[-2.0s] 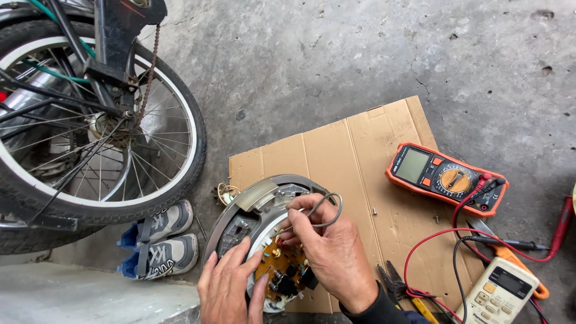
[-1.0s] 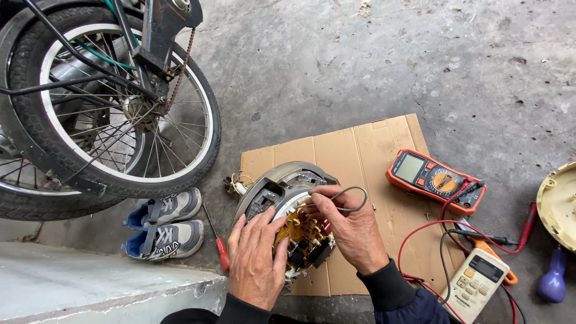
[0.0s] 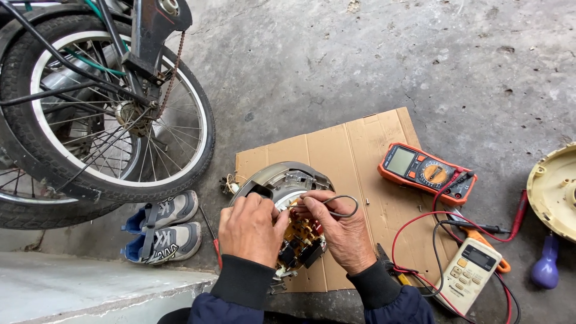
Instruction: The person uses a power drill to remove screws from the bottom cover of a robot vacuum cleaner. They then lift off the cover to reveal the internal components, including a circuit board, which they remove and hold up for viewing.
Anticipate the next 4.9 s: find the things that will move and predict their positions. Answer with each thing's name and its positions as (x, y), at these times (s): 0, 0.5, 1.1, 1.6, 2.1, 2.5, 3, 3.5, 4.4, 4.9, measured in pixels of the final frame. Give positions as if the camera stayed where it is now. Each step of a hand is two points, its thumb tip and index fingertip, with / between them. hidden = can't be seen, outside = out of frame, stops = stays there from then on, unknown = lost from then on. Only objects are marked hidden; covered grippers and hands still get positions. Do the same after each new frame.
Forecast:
octagonal green and orange circuit board: (298, 237) (298, 237) (299, 233) (299, 241) (330, 269) (323, 288) (327, 282) (337, 268) (322, 233) (320, 230)
looped metal wire tool: (331, 207) (329, 213) (373, 196) (338, 263) (359, 289) (378, 312) (384, 313) (396, 295) (382, 247) (380, 222)
left hand: (286, 213)/(272, 221) (284, 209)/(271, 219) (275, 227)/(269, 220) (276, 224)/(273, 229) (328, 306)/(324, 312) outside (290, 303)/(292, 282) (300, 294)/(301, 278) (305, 266)/(297, 253) (304, 257)/(305, 251)
right hand: (307, 204)/(300, 199) (308, 209)/(299, 205) (363, 186)/(342, 216) (336, 255)/(325, 255) (350, 260)/(332, 270) (363, 286)/(365, 316) (358, 290)/(363, 316) (376, 275)/(374, 267) (371, 243)/(368, 232) (342, 258)/(333, 255)

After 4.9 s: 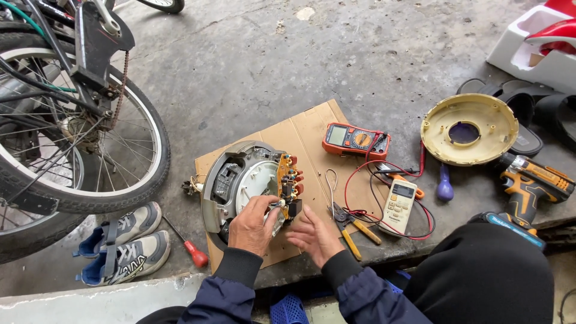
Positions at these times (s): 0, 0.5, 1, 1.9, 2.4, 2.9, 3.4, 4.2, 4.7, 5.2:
octagonal green and orange circuit board: (286, 186) (283, 184) (279, 183) (285, 184) (306, 190) (301, 237) (298, 243) (318, 246) (327, 240) (327, 239)
left hand: (277, 209)/(277, 202) (274, 206)/(270, 206) (274, 212)/(268, 210) (269, 213)/(262, 221) (269, 220)/(265, 224) (256, 229)/(271, 222) (285, 237)/(286, 240) (292, 239)/(284, 232) (298, 220)/(297, 217) (297, 218)/(297, 218)
right hand: (307, 205)/(299, 213) (297, 200)/(287, 208) (297, 200)/(290, 201) (300, 200)/(293, 199) (312, 204)/(293, 202) (310, 210)/(299, 213) (301, 216)/(296, 212) (306, 212)/(305, 215) (306, 214)/(309, 212) (305, 208)/(315, 211)

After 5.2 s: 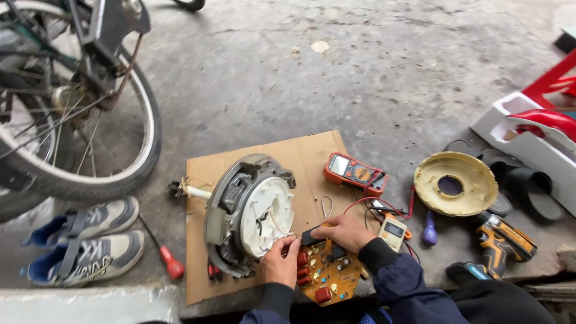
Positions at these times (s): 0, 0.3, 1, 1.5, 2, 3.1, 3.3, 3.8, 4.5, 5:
octagonal green and orange circuit board: (328, 268) (326, 267) (327, 263) (327, 264) (327, 264) (342, 238) (342, 238) (341, 238) (351, 242) (349, 286)
left hand: (297, 242)/(296, 242) (296, 242)/(295, 244) (296, 241)/(294, 243) (294, 239)/(293, 243) (295, 243)/(294, 244) (303, 231)/(304, 225) (303, 234)/(304, 226) (302, 236)/(303, 227) (299, 237)/(300, 220) (304, 267)/(319, 265)
right hand: (312, 234)/(319, 238) (312, 232)/(316, 238) (308, 233)/(311, 238) (305, 234)/(311, 241) (306, 235)/(315, 242) (317, 213)/(316, 215) (317, 215)/(315, 216) (316, 218)/(315, 218) (333, 216)/(333, 216) (351, 251)/(344, 249)

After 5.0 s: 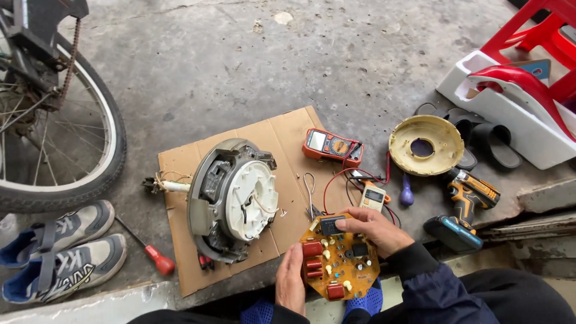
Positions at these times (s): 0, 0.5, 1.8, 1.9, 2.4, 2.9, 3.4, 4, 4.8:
octagonal green and orange circuit board: (338, 257) (322, 281) (331, 277) (331, 277) (327, 276) (326, 275) (331, 276) stops
left hand: (293, 246)/(308, 241) (286, 260)/(295, 263) (303, 255)/(307, 256) stops
right hand: (337, 224)/(330, 223) (322, 250)/(317, 246) (333, 246)/(326, 244) stops

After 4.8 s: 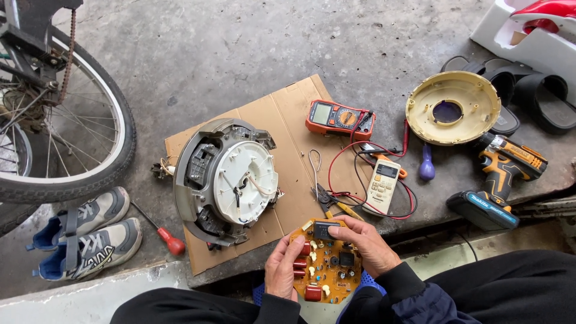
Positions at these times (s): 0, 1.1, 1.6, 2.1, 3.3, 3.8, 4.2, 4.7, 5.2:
octagonal green and orange circuit board: (326, 261) (313, 234) (325, 225) (326, 226) (328, 219) (327, 218) (322, 220) (318, 223) (311, 223)
left hand: (302, 238)/(303, 235) (317, 248)/(310, 247) (345, 258)/(340, 255) (345, 259)/(333, 257) (340, 256)/(330, 260) (329, 272)/(312, 263) (331, 264)/(322, 248) (328, 261)/(319, 248) (318, 258)/(309, 246)
right hand: (330, 229)/(322, 227) (358, 215)/(338, 212) (353, 226)/(341, 202) (356, 230)/(349, 201) (356, 231)/(351, 196) (354, 230)/(351, 198) (346, 233)/(338, 205) (353, 224)/(337, 212) (349, 228)/(331, 214)

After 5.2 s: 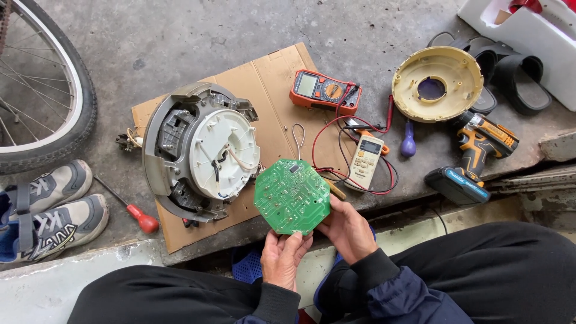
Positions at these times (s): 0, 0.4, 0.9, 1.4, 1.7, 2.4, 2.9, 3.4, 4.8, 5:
right hand: (331, 201)/(314, 187) (322, 218)/(314, 190) (318, 214)/(314, 189) (320, 216)/(317, 188) (321, 216)/(316, 189) (316, 217)/(311, 189) stops

